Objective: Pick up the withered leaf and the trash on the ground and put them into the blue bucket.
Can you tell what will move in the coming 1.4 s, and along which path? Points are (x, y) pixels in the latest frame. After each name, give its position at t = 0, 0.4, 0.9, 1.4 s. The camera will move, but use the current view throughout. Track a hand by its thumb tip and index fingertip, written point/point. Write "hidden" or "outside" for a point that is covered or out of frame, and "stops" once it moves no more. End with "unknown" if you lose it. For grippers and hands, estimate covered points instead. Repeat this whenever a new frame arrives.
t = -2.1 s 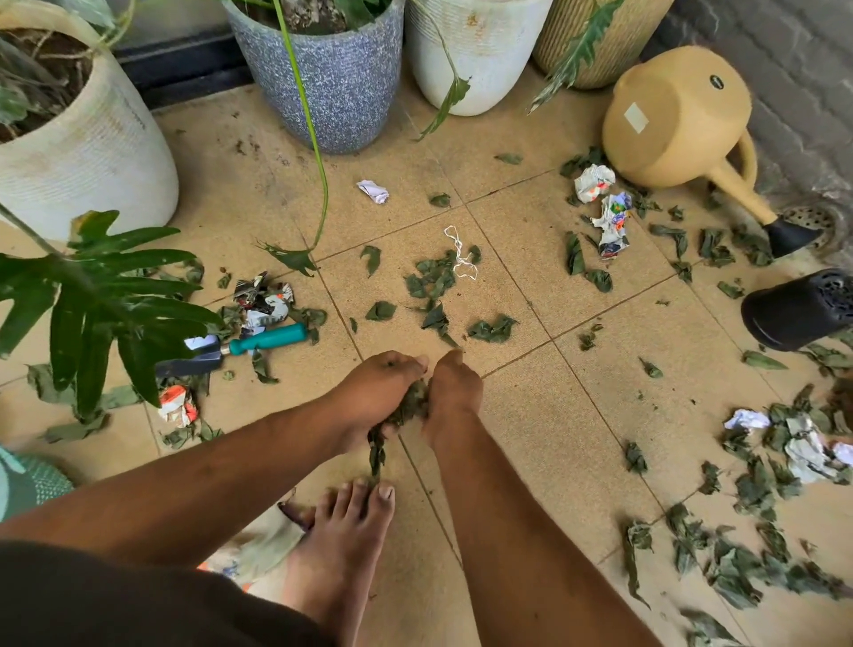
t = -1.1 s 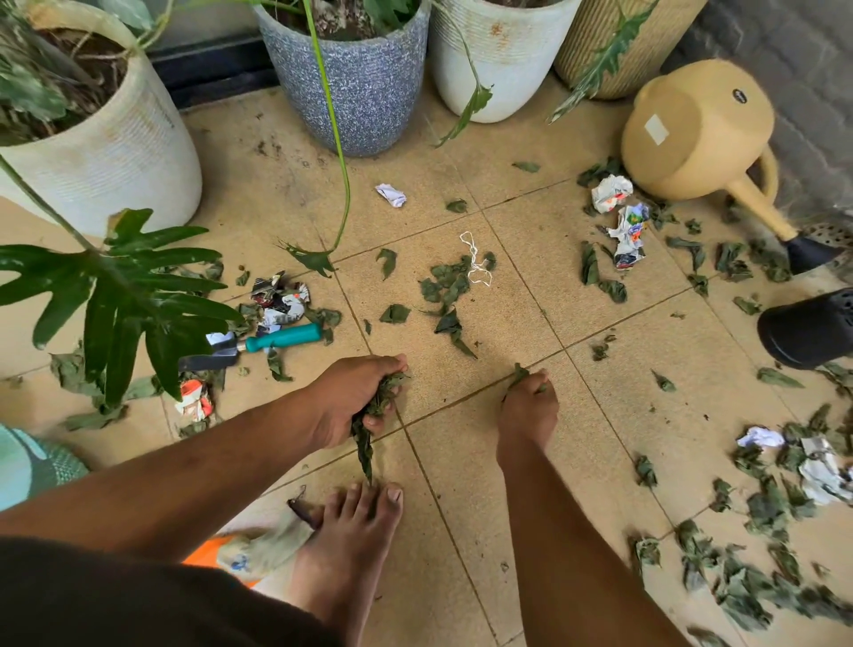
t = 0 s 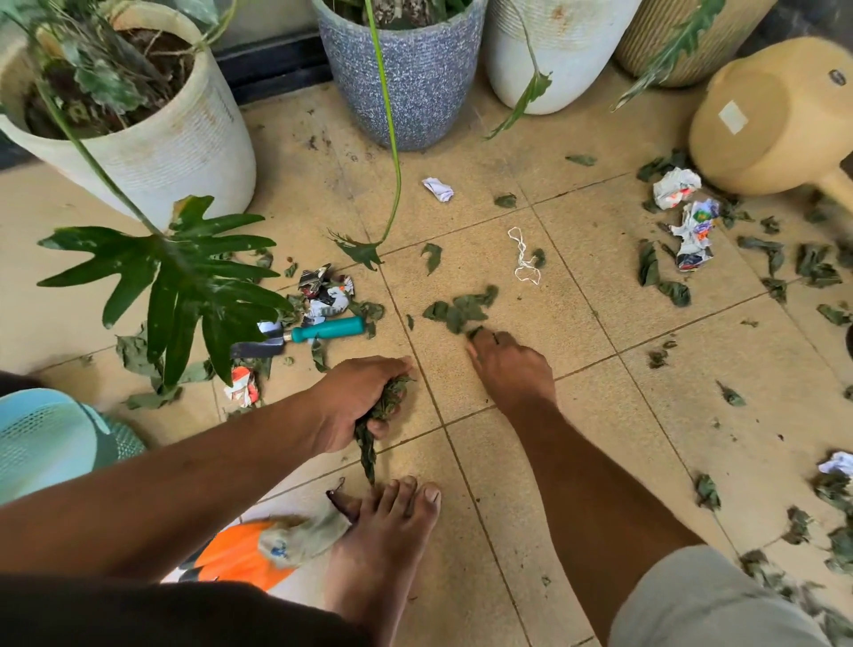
bunch of long withered leaves: (381, 411) (425, 367) hidden hidden
small bunch of withered leaves: (475, 335) (544, 358) hidden hidden
left hand: (411, 365)/(407, 380) (452, 316)/(451, 332) unknown
right hand: (477, 350)/(489, 335) (577, 352)/(540, 358) unknown

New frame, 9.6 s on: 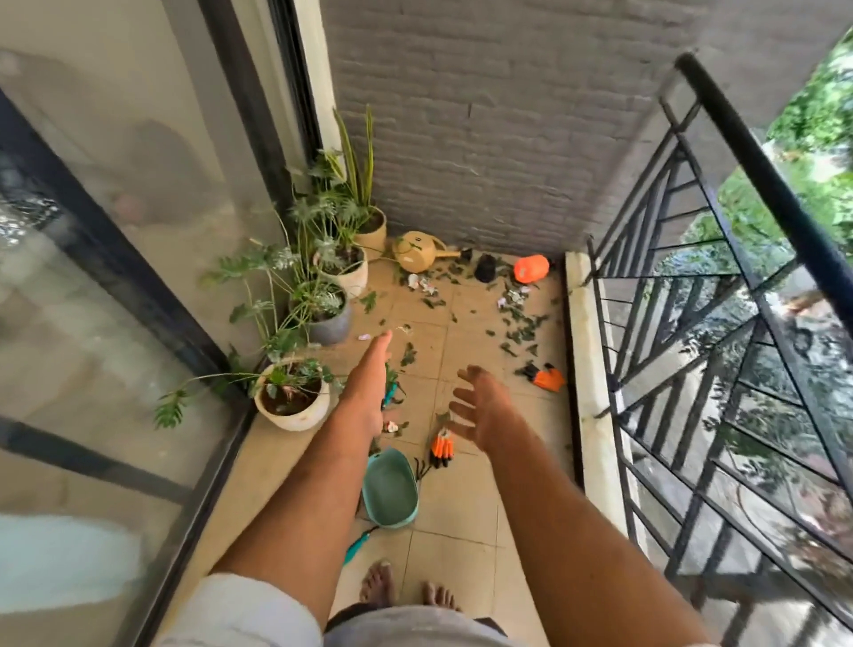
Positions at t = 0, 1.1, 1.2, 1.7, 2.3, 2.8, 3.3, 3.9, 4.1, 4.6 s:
teal plastic basket: (391, 488) (391, 488) (391, 488) (391, 488) (391, 488) (391, 488) (391, 488) (391, 488) (389, 487) (446, 541)
left hand: (393, 330)/(396, 350) (431, 272)/(437, 295) (439, 265)/(443, 289) (419, 263)/(424, 288) (403, 265)/(412, 280) (398, 287)/(410, 298) (433, 390)/(437, 396) (404, 483)/(417, 495) (413, 490)/(411, 487) (471, 554)/(472, 551)
right hand: (463, 374)/(453, 380) (543, 299)/(526, 305) (558, 284)/(542, 289) (556, 258)/(542, 262) (495, 234)/(488, 247) (439, 237)/(436, 252) (432, 319)/(431, 328) (405, 426)/(392, 431) (399, 446)/(375, 447) (437, 457)/(419, 459)

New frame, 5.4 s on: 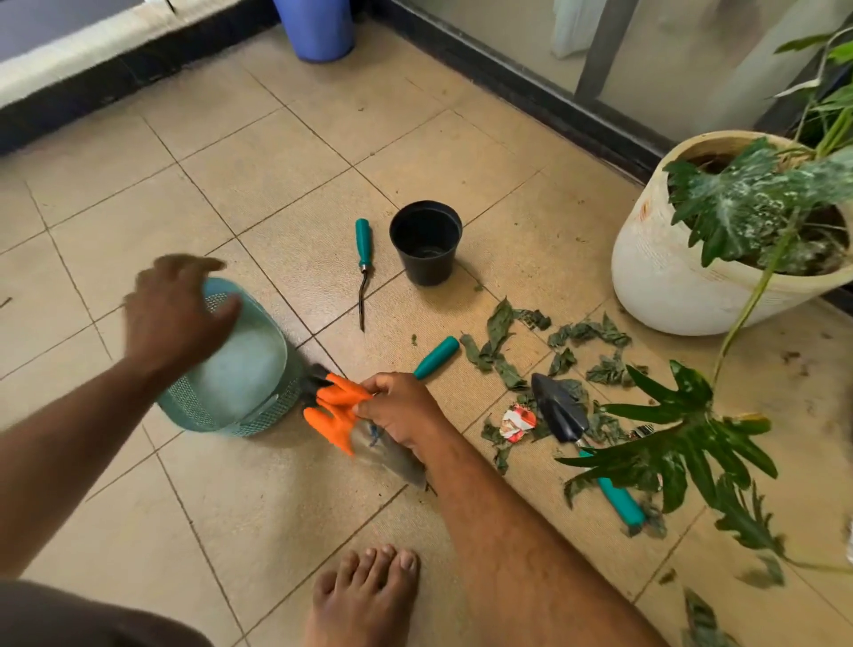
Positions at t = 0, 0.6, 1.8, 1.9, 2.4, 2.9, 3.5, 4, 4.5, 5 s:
teal plastic basket: (233, 367) (210, 350) stops
orange and grey gardening glove: (353, 424) (419, 448) (333, 404) (337, 401) (339, 385) stops
teal-handled hand rake: (426, 367) (426, 375) (278, 468) (300, 411) stops
teal-handled trowel: (584, 446) (584, 446) (584, 446) (584, 446) (584, 446) (584, 446) (584, 446) (584, 446) (567, 408) (393, 365)
crumpled red and white wrapper: (517, 423) (517, 423) (517, 423) (517, 423) (517, 423) (485, 442) (484, 386) (445, 400) (428, 445) (397, 460)
left hand: (238, 299)/(221, 269) (409, 397)/(398, 382) (385, 394)/(380, 402) (391, 381)/(391, 376) (411, 381)/(433, 344) (404, 395)/(408, 399) (448, 380)/(461, 406) (449, 377)/(461, 399) (447, 425)/(438, 440) (415, 443)/(410, 453)
right hand: (360, 413)/(355, 403) (431, 438)/(410, 429) (397, 400)/(394, 355) (437, 394)/(421, 361) (502, 458)/(506, 411) (498, 450)/(480, 433) (458, 405)/(463, 384) (484, 408)/(496, 378) (563, 419)/(579, 412) (387, 381)/(394, 360)

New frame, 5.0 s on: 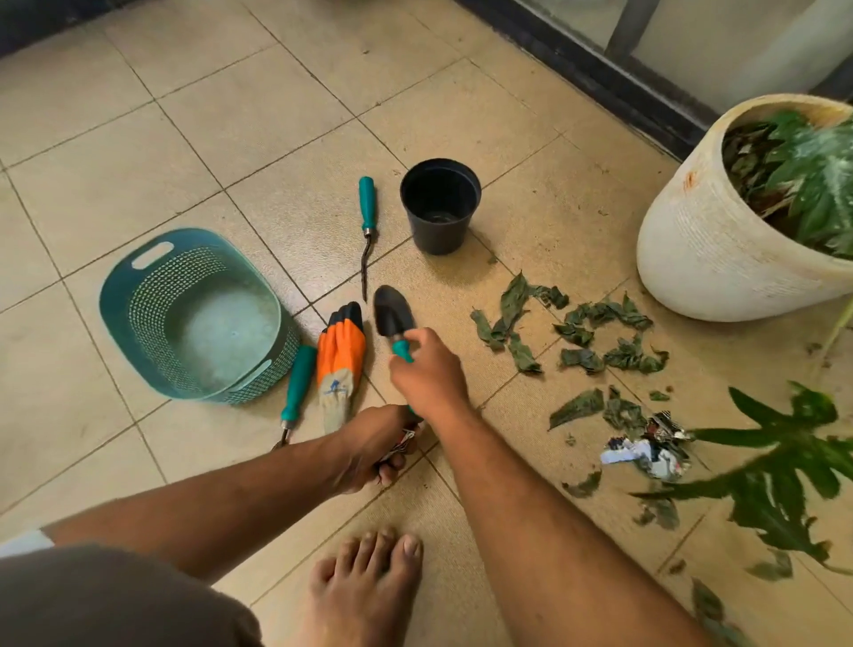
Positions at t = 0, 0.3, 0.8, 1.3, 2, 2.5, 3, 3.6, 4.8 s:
teal-handled trowel: (399, 339) (372, 337) stops
crumpled red and white wrapper: (403, 442) (404, 477) (412, 429) (422, 416) (424, 409) (399, 401) (388, 417) (372, 425) (413, 427)
cluster of withered leaves: (510, 317) (510, 317) (510, 317) (510, 317) (510, 317) (504, 326) (460, 394) (461, 392) (516, 375)
left hand: (422, 424)/(416, 435) (423, 436)/(431, 467) (401, 470)/(396, 461) (437, 391)/(440, 403) (441, 516)/(441, 505) (431, 378)/(420, 392) (421, 389)/(409, 404) (406, 397)/(394, 411) (435, 394)/(432, 413)
right hand: (394, 358)/(402, 334) (421, 368)/(402, 351) (476, 439)/(469, 419) (493, 447)/(478, 446) (444, 390)/(441, 381) (513, 300)/(520, 269) (480, 358)/(476, 334) (492, 335)/(481, 286) (513, 372)/(512, 381)

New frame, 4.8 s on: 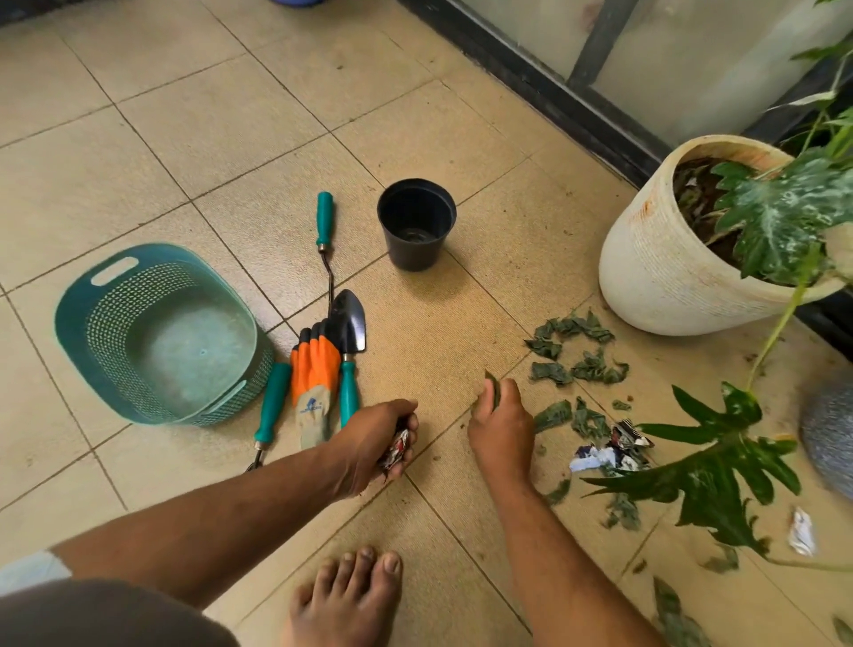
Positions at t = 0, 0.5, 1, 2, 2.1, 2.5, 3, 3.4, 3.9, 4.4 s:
cluster of withered leaves: (492, 391) (413, 430) (427, 403) (460, 448) (455, 443) (422, 459) (418, 446) (417, 443) (418, 443) (422, 474)
clump of curled withered leaves: (576, 350) (576, 350) (576, 350) (576, 350) (576, 350) (564, 337) (532, 364) (561, 391) (501, 425) (432, 465)
left hand: (414, 411)/(411, 431) (416, 463)/(441, 467) (428, 533)/(431, 517) (432, 470)/(449, 488) (468, 395)/(464, 423) (446, 406)/(434, 446) (441, 395)/(426, 432) (439, 398)/(426, 429) (439, 397)/(428, 429) (461, 414)/(464, 454)
right hand: (489, 388)/(488, 396) (428, 399)/(437, 411) (436, 422)/(438, 395) (515, 366)/(539, 339) (548, 346)/(566, 328) (524, 342)/(552, 316) (521, 361)/(522, 350) (598, 366)/(577, 361) (486, 380)/(506, 385) (461, 391)/(446, 426)

